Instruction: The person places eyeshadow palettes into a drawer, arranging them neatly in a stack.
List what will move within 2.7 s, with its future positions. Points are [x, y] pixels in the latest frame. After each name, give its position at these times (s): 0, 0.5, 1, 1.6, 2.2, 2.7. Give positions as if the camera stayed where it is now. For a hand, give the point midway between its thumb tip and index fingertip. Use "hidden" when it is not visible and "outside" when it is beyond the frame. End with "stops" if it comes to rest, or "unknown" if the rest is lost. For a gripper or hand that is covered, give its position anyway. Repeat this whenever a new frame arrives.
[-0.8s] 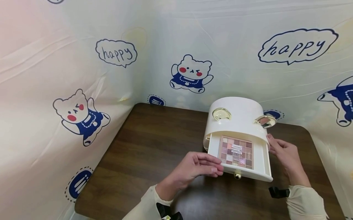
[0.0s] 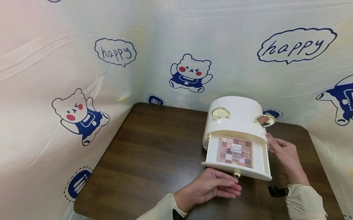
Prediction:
white drawer with gold knob: [237, 159] [237, 159] [237, 159] [238, 151] [237, 142] [237, 141]
pink eyeshadow palette: [236, 152] [236, 152] [236, 152] [237, 141] hidden hidden
left hand: [232, 183] [232, 176] [232, 175] [234, 162] [233, 146] [232, 142]

